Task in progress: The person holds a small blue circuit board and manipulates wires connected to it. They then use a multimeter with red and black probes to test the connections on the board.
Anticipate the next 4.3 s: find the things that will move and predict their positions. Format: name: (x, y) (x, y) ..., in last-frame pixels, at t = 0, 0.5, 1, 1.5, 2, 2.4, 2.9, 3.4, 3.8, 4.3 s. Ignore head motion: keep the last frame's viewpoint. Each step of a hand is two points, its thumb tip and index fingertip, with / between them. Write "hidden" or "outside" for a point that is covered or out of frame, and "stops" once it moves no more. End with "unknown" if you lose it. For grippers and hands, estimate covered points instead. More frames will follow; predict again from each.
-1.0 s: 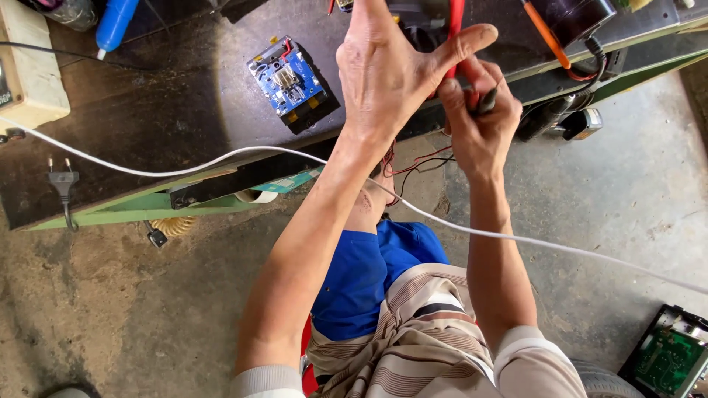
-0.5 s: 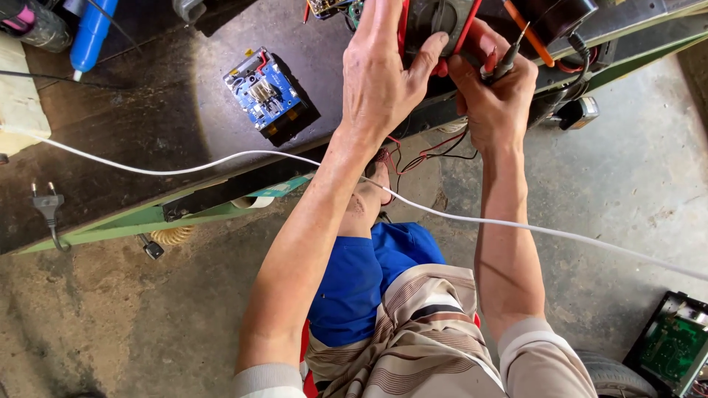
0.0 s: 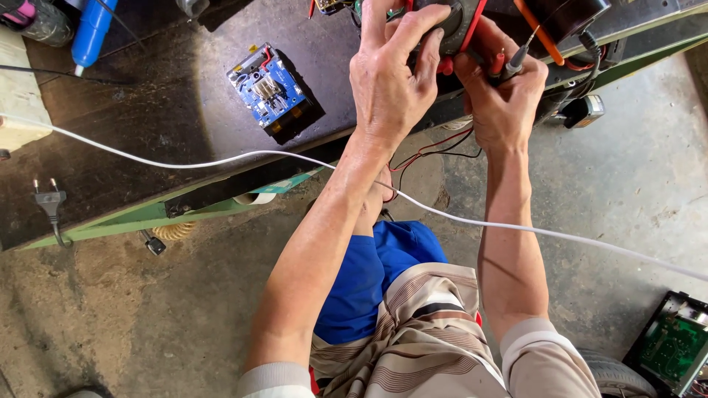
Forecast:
gray test probe with red lead: (497, 64) (499, 65) (436, 124) (325, 136) (223, 147) (158, 158) (172, 154) (182, 156) (183, 157) (204, 153)
gray test probe with black lead: (513, 63) (518, 61) (457, 126) (333, 174) (368, 141) (348, 147) (364, 98) (352, 91) stops
left hand: (435, 30)/(445, 16) (435, 30)/(442, 16) (398, 105)/(406, 83) (308, 174)/(319, 169) (205, 154)/(201, 140) (196, 146)/(196, 140) (206, 143)/(211, 141) (214, 143)/(215, 140) (216, 144)/(216, 141) (234, 142)/(232, 134)
right hand: (456, 52)/(466, 13) (452, 53)/(461, 21) (402, 131)/(415, 111) (317, 186)/(297, 135) (358, 160)/(320, 132) (329, 132)/(340, 79) (311, 86)/(305, 87) (302, 83)/(302, 95) (300, 83)/(304, 98) (301, 87)/(303, 93)

